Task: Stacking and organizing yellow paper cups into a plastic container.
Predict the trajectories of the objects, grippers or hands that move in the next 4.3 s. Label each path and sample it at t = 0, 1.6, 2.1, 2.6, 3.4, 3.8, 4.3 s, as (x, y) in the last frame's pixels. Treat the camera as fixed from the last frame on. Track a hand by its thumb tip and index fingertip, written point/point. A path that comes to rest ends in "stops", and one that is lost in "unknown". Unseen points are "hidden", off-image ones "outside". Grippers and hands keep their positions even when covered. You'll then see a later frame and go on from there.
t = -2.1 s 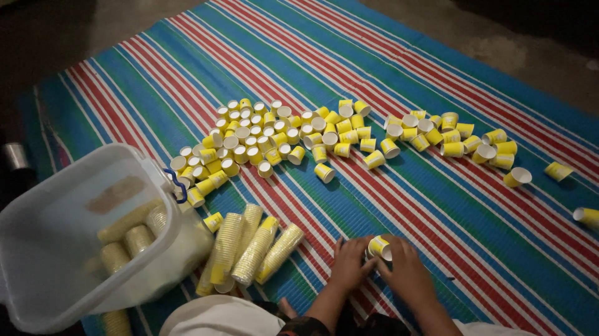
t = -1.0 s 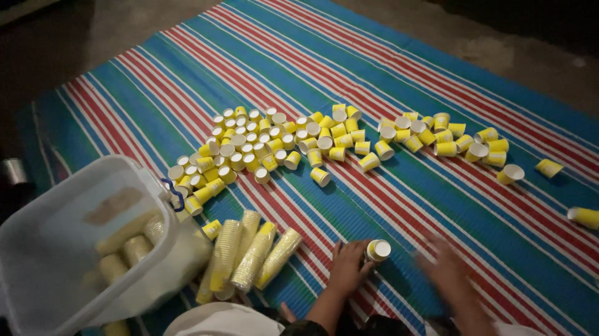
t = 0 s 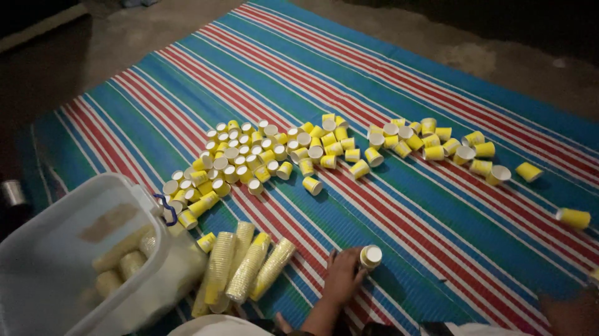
yellow paper cup: (594, 277) (598, 285) (488, 255) (404, 251) (387, 259) (382, 260) (382, 254)
left hand: (365, 270)/(362, 247) (373, 273)/(368, 250) (374, 272)/(369, 249) (375, 272)/(370, 248) (377, 272)/(373, 249) (381, 276)/(371, 250) (381, 274)/(373, 249)
right hand: (530, 312)/(545, 289) (560, 275)/(586, 283) (479, 259)/(503, 240) (393, 268)/(410, 238) (382, 277)/(389, 253) (380, 281)/(384, 253) (382, 273)/(386, 248)

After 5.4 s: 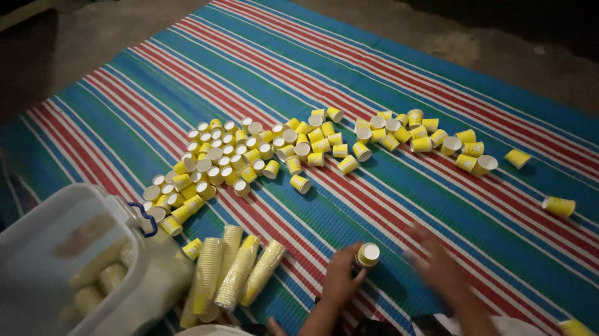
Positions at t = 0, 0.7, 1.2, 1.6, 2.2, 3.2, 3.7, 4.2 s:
yellow paper cup: (574, 329) (538, 310) (474, 272) (378, 247) (368, 251) hidden hidden hidden
right hand: (412, 252)/(418, 228) (538, 326)/(538, 323) (471, 268)/(487, 265) (377, 255)/(390, 239) (367, 267)/(373, 242) (492, 268)/(511, 255) unknown

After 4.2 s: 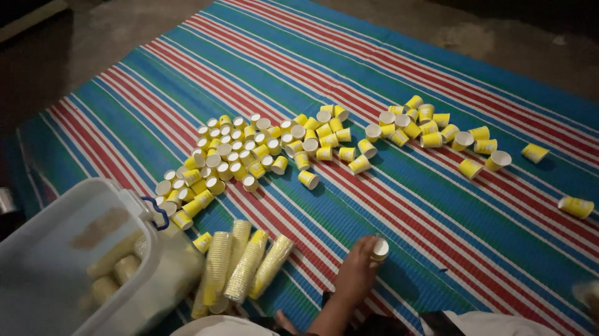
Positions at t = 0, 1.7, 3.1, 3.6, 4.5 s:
stack of nested yellow paper cups: (378, 250) (368, 243) (369, 240) stops
yellow paper cup: (498, 161) (487, 152) (373, 229) (375, 228) hidden
left hand: (380, 261)/(377, 236) (367, 268)/(362, 250) (370, 254)/(358, 230) stops

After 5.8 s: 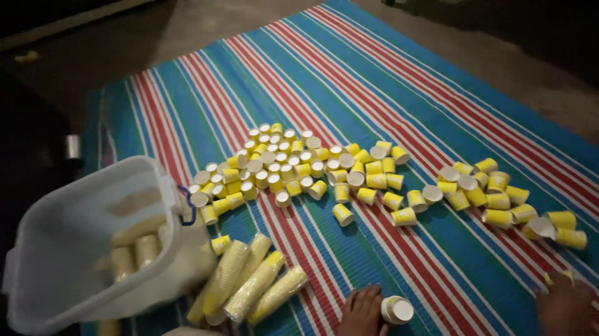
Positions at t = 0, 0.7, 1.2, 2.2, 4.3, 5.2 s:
stack of nested yellow paper cups: (396, 310) (397, 307) (397, 305) (405, 304) (411, 307) (408, 309)
yellow paper cup: (559, 279) (443, 302) (380, 283) (400, 317) hidden hidden
yellow paper cup: (540, 228) (540, 228) (540, 228) (540, 228) (540, 228) (574, 253)
left hand: (385, 325)/(380, 294) (386, 323)/(379, 292) (387, 321)/(379, 289) (392, 322)/(385, 293) (415, 328)/(399, 284) (413, 331)/(399, 287)
right hand: (542, 294)/(557, 279) (449, 306)/(460, 287) (432, 299)/(440, 283) (403, 307)/(419, 295) (566, 256)/(568, 216) (551, 269)/(545, 251)

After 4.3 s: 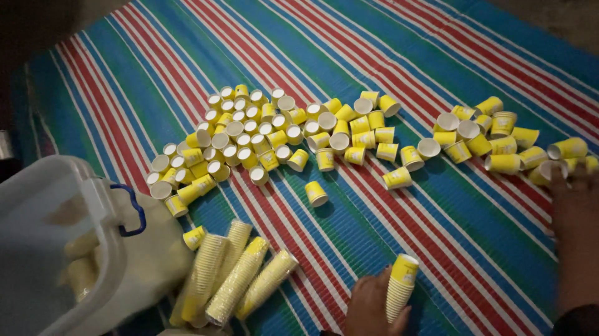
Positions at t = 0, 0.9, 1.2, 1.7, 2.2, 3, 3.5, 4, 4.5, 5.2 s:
stack of nested yellow paper cups: (400, 288) (397, 291) (397, 293) (386, 296) (394, 303) (396, 297) (397, 298) (399, 301) (396, 300) (403, 298)
yellow paper cup: (548, 173) (575, 203) (565, 275) (438, 302) (449, 276) hidden hidden hidden hidden hidden
left hand: (405, 310)/(386, 265) (403, 314)/(387, 268) (403, 316)/(385, 270) (393, 315)/(376, 273) (393, 323)/(380, 283) (395, 321)/(380, 281) (396, 321)/(380, 282) (396, 322)/(380, 285) (388, 312)/(377, 287) (377, 295)/(373, 294)
right hand: (567, 208)/(572, 164) (549, 222)/(542, 203) (527, 278)/(538, 269) (434, 310)/(439, 282) (434, 282)/(452, 263) (471, 254)/(511, 244) (499, 241)/(534, 230) (530, 232)/(591, 207) (518, 210)/(568, 182) (528, 170)/(543, 165)

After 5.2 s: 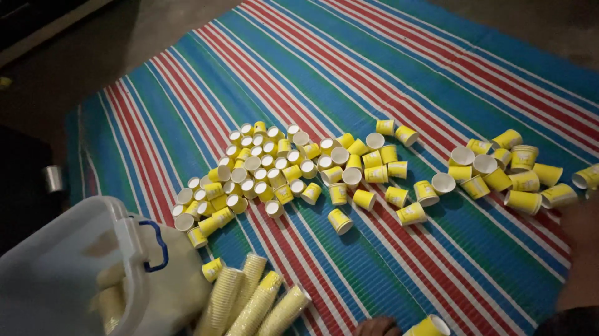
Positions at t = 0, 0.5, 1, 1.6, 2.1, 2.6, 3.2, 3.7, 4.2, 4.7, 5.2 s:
stack of nested yellow paper cups: (426, 329) (418, 325) (412, 325) (412, 328) (411, 325) (410, 327) (407, 326) (389, 323) (380, 309) (395, 320) (397, 317)
yellow paper cup: outside outside (589, 210) (582, 212) (518, 300) (456, 323) outside hidden hidden hidden hidden
yellow paper cup: (587, 177) (587, 177) (587, 177) (587, 177) (587, 177) (587, 177) (587, 177) (587, 177) (587, 177) (587, 177) (590, 220)
left hand: (398, 324)/(394, 324) (393, 327)/(392, 324) (404, 333)/(393, 312) outside/(392, 313) outside/(394, 311) outside/(395, 315) outside/(394, 313) (392, 334)/(386, 310) (384, 317)/(372, 295) (394, 314)/(381, 298) (392, 309)/(382, 297)

